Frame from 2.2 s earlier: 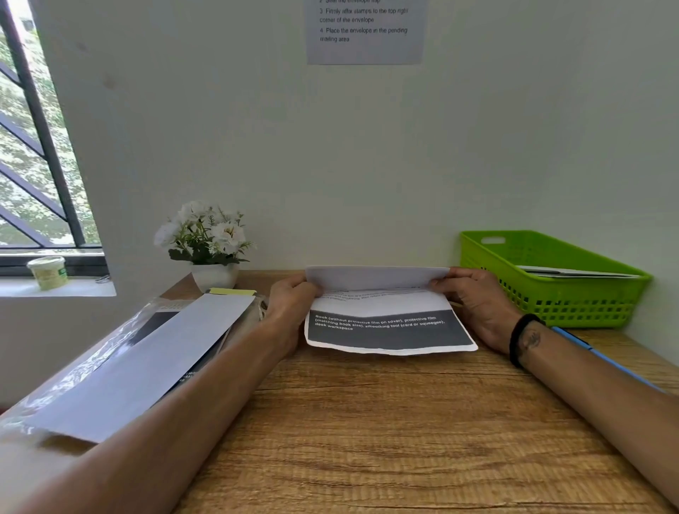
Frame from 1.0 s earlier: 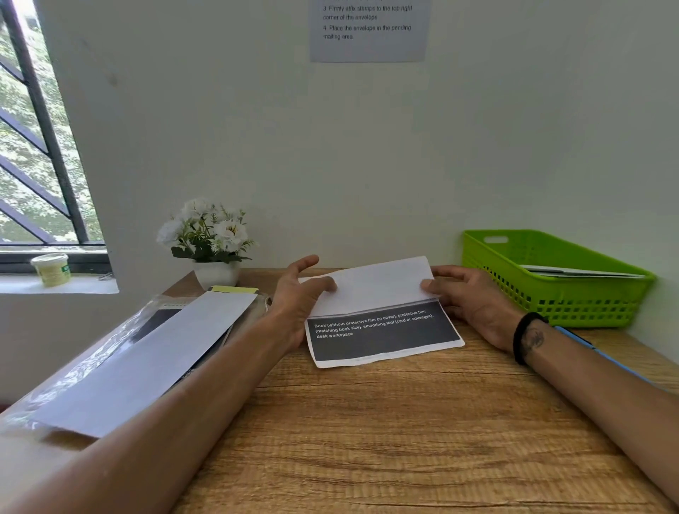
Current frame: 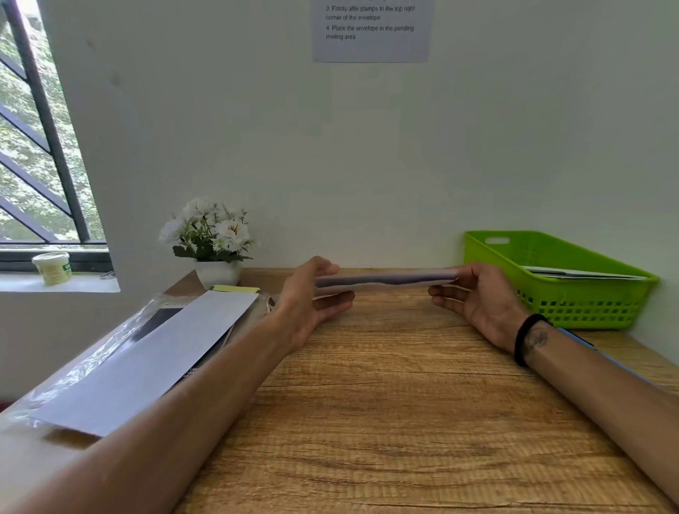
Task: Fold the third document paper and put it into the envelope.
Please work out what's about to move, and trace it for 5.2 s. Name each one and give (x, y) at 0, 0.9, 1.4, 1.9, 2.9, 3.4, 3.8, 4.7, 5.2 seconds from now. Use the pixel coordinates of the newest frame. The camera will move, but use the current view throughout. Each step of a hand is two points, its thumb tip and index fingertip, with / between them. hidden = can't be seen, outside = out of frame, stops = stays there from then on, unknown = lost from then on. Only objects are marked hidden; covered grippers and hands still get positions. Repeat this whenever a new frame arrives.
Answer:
printed paper document: (386, 281) (389, 291) (387, 290) (378, 267) (387, 262) (404, 319) (399, 333) (402, 317) (416, 243)
long white envelope: (159, 356) (159, 356) (159, 356) (159, 356) (159, 356) (159, 356) (127, 363) (181, 309) (229, 292)
left hand: (334, 266)/(336, 274) (377, 277)/(378, 270) (379, 274)/(377, 273) (346, 249)/(346, 248) (341, 255)/(342, 258) (348, 266)/(350, 265) (265, 296)/(222, 284) (301, 271)/(275, 217) (345, 281)/(329, 212)
right hand: (454, 275)/(441, 276) (408, 284)/(407, 277) (395, 287)/(394, 283) (442, 264)/(441, 268) (441, 252)/(442, 252) (436, 284)/(441, 270) (422, 307)/(432, 281) (440, 297)/(443, 287) (450, 276)/(455, 262)

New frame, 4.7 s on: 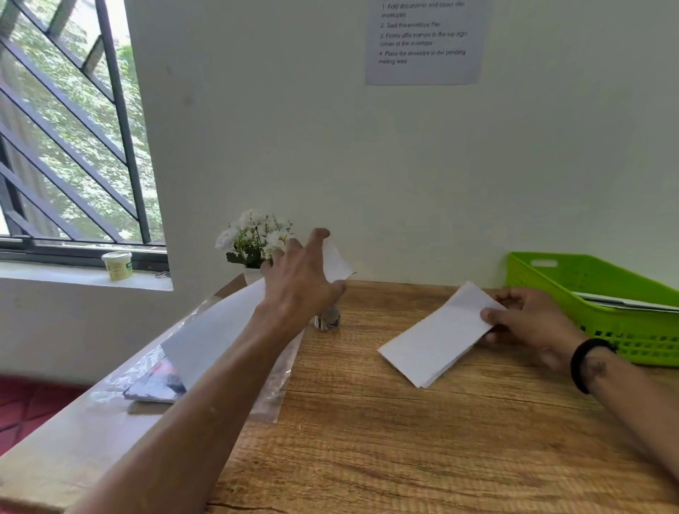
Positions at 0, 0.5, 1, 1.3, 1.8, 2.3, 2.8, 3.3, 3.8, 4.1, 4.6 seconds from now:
printed paper document: (442, 335) (460, 262) (454, 271) (443, 284) (449, 285) (441, 299) (429, 293) (429, 296) hidden hidden hidden
long white envelope: (246, 313) (294, 301) (294, 306) (293, 307) (299, 307) (310, 312) (311, 308) (315, 309) (322, 308) (324, 307) (335, 310)
left hand: (346, 283)/(324, 230) (390, 295)/(378, 229) (387, 305)/(377, 238) (390, 307)/(383, 239) (392, 315)/(392, 245) (402, 331)/(410, 262) (405, 323)/(408, 254) (408, 327)/(411, 259) (414, 327)/(419, 259) (420, 328)/(426, 259) (433, 335)/(436, 267)
right hand: (483, 318)/(486, 308) (494, 298)/(500, 283) (489, 302)/(500, 286) (486, 308)/(499, 291) (497, 300)/(498, 288) (486, 310)/(485, 295) (486, 292)/(494, 282) (462, 299)/(463, 295) (451, 279)/(431, 298) (455, 273)/(424, 300) (457, 270)/(411, 297)

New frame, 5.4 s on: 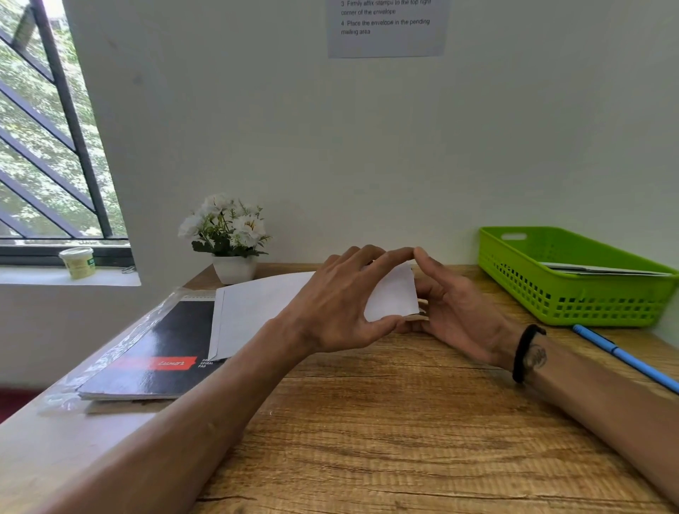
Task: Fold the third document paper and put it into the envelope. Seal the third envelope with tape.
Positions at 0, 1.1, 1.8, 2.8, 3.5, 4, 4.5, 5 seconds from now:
long white envelope: (299, 296) (349, 334) (423, 396) (437, 408) (456, 382) (404, 386) (418, 392) (410, 364)
small tape roll with stamps: hidden hidden (299, 304) (299, 304) (299, 304) (299, 304) (308, 301) (317, 298)
left hand: (403, 315)/(405, 248) (381, 278)/(378, 251) (383, 304)/(372, 275) (387, 304)/(384, 294) (374, 291)/(374, 283) (379, 253)/(395, 290) (360, 280)/(353, 288) (332, 304)/(317, 275)
right hand: (418, 250)/(380, 274) (422, 287)/(425, 284) (407, 304)/(409, 290) (394, 307)/(399, 299) (423, 289)/(423, 281) (407, 261)/(403, 269) (359, 330)/(358, 302) (361, 329)/(360, 302)

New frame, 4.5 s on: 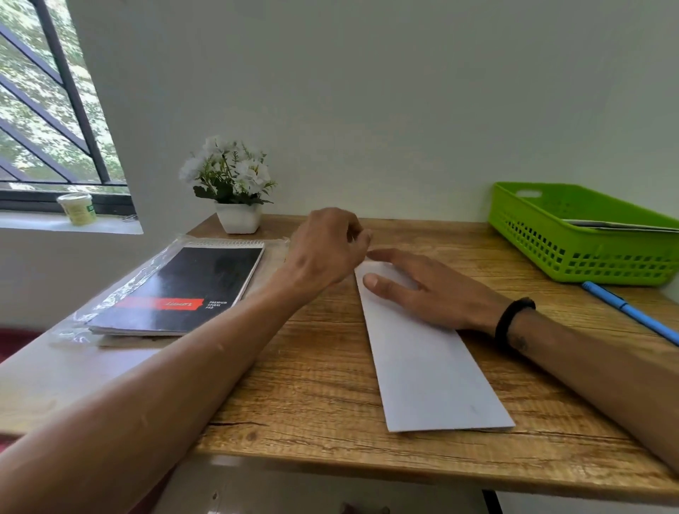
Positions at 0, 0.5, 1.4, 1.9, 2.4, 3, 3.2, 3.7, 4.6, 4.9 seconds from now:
long white envelope: (422, 339) (418, 313) stops
small tape roll with stamps: (316, 248) (324, 246) (388, 231) (389, 233) (366, 233) (346, 243) (339, 246) (324, 253) stops
small green and orange stamp: hidden hidden (395, 233) (400, 234) (411, 223) (410, 239) (433, 261) (476, 363) (464, 371) (459, 370)
left hand: (369, 229)/(361, 237) (339, 254)/(324, 224) (400, 253)/(392, 216) (401, 253)/(391, 216) (368, 247)/(374, 213) (338, 252)/(370, 222) (385, 250)/(405, 239) (462, 310)/(452, 302) (451, 344)/(455, 301) (450, 349)/(457, 300)
right hand: (367, 277)/(366, 251) (369, 277)/(367, 253) (394, 250)/(397, 215) (408, 239)/(408, 234) (419, 225)/(419, 226) (422, 238)/(419, 242) (442, 253)/(446, 261) (466, 345)/(465, 329) (453, 351)/(458, 342) (453, 353)/(455, 345)

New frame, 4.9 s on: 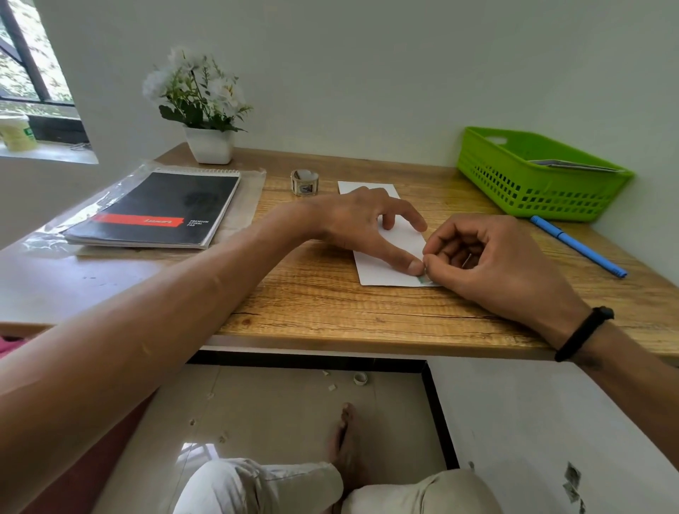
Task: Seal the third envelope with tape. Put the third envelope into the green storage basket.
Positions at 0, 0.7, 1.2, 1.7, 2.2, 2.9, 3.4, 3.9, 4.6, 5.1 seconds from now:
long white envelope: (393, 235) (393, 235) (393, 235) (393, 235) (393, 235) (390, 243) (388, 238) (408, 238) (417, 222) (436, 181)
small green and orange stamp: (425, 278) (430, 277) (439, 281) (435, 282) (434, 280) (430, 278) (417, 284) (439, 294) (433, 297) (349, 263)
left hand: (419, 260)/(426, 226) (417, 262)/(427, 227) (423, 271)/(430, 230) (425, 271)/(434, 223) (423, 269)/(434, 227) (399, 218)/(395, 194) (390, 166)/(357, 156) (395, 187)/(381, 190) (399, 201)/(403, 191) (440, 136)/(460, 114)
right hand: (421, 263)/(424, 256) (444, 261)/(447, 255) (433, 264)/(438, 261) (430, 268)/(436, 261) (429, 262)/(437, 261) (451, 244)/(440, 246) (450, 247)/(425, 239) (447, 246)/(429, 238) (477, 174)/(485, 137) (552, 97)/(554, 62)

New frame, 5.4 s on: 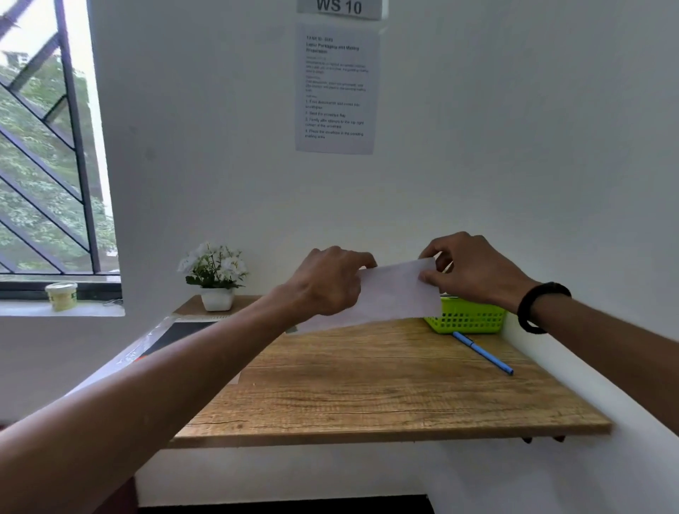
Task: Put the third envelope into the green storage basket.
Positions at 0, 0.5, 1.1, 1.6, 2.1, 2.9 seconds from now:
long white envelope: (369, 297) (381, 259) (481, 248) (468, 287) (464, 291) (459, 295)
small tape roll with stamps: (285, 319) (285, 319) (285, 319) (285, 319) (285, 319) (355, 328)
small green and orange stamp: (291, 330) (317, 255) hidden hidden hidden hidden
blue pen: (483, 353) (483, 353) (483, 353) (483, 353) (483, 353) (432, 356)
left hand: (353, 274)/(370, 264) (424, 265)/(418, 243) (469, 253)/(471, 252) (457, 283)/(461, 283) (405, 301)/(403, 287) (363, 332)/(361, 303)
right hand: (422, 273)/(422, 264) (449, 259)/(450, 253) (506, 266)/(514, 255) (488, 292)/(498, 285) (494, 289)/(488, 290) (437, 363)/(430, 363)

